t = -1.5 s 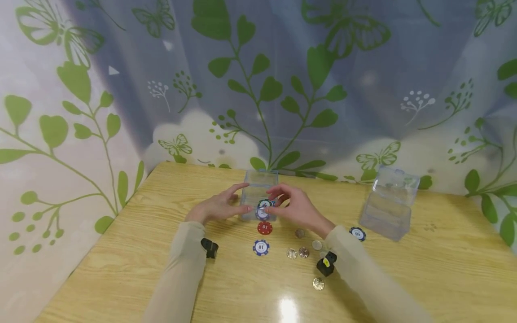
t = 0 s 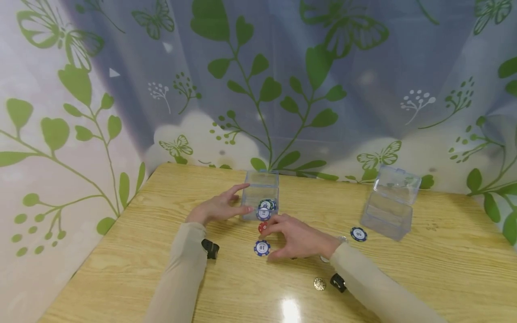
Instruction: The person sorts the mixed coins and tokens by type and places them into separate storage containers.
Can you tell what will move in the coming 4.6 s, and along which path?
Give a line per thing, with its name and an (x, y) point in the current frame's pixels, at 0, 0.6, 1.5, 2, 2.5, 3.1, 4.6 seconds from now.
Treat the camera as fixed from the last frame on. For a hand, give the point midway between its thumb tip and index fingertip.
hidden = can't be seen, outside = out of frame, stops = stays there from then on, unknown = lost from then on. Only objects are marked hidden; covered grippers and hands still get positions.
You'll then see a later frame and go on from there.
blue and white poker chip: (262, 248) (261, 247) (266, 252) (266, 252) (267, 252) (269, 252) (273, 247)

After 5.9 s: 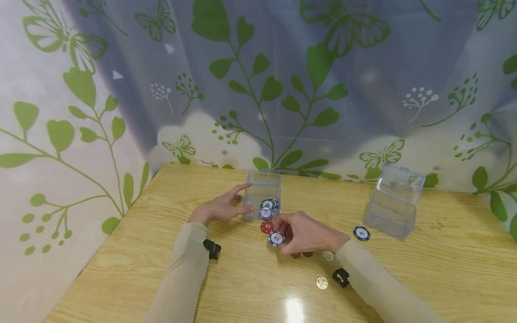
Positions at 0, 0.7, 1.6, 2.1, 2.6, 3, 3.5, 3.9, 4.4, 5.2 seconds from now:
blue and white poker chip: (276, 238) (281, 226) (281, 210) (278, 201) (273, 197) (271, 194) (272, 194) (268, 196) (268, 200) (267, 200)
right hand: (278, 237) (282, 226) (281, 210) (278, 202) (273, 198) stops

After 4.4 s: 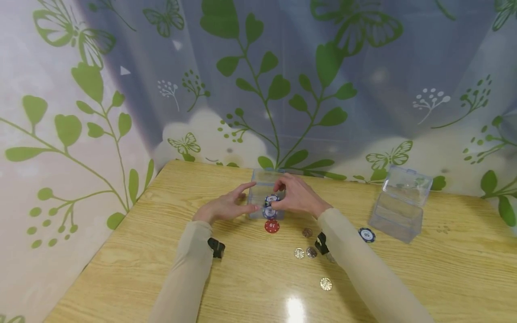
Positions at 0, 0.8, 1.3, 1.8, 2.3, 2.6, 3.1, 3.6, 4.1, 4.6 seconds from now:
red poker chip: (272, 226) (272, 226) (272, 226) (272, 226) (272, 226) (271, 228) (273, 228) (278, 236) stops
right hand: (273, 197) (275, 196) (285, 205) (277, 224) (272, 227) (274, 230) (275, 233) (278, 236) stops

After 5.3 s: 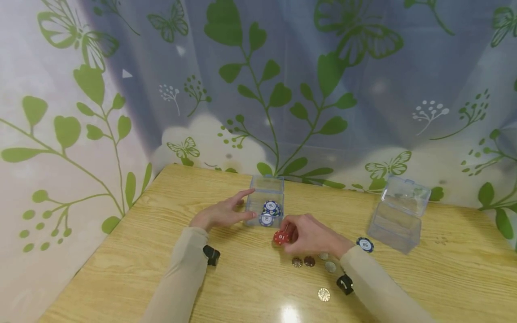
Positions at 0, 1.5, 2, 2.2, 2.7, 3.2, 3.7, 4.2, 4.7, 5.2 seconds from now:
red poker chip: (281, 237) (283, 208) (277, 202) (273, 202) (271, 203) (272, 202) (271, 203) (267, 211) stops
right hand: (283, 237) (283, 209) (278, 203) (275, 203) (272, 204) (273, 203) (273, 204) (272, 204) (276, 204) (288, 212)

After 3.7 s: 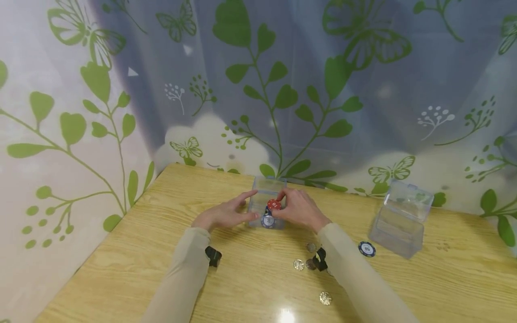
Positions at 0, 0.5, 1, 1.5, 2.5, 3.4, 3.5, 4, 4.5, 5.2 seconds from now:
right hand: (275, 205) (274, 206) (279, 205) (291, 214) (325, 237) (348, 260) (349, 262) (347, 265) (348, 266) (353, 263)

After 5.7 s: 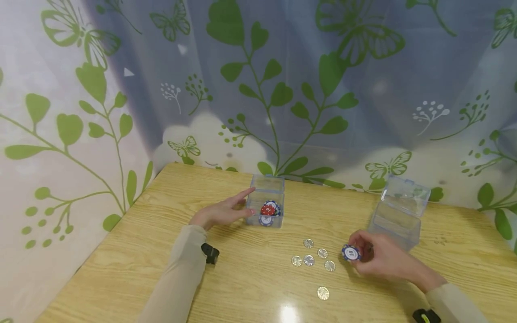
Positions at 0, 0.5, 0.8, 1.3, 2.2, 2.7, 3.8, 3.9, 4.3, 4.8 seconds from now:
blue and white poker chip: (351, 254) (334, 234) (322, 223) (301, 211) (277, 202) (273, 204) (269, 209) stops
right hand: (347, 251) (332, 233) (320, 222) (299, 212) (276, 204) (272, 204) (268, 209) (268, 207) (277, 200) (299, 208)

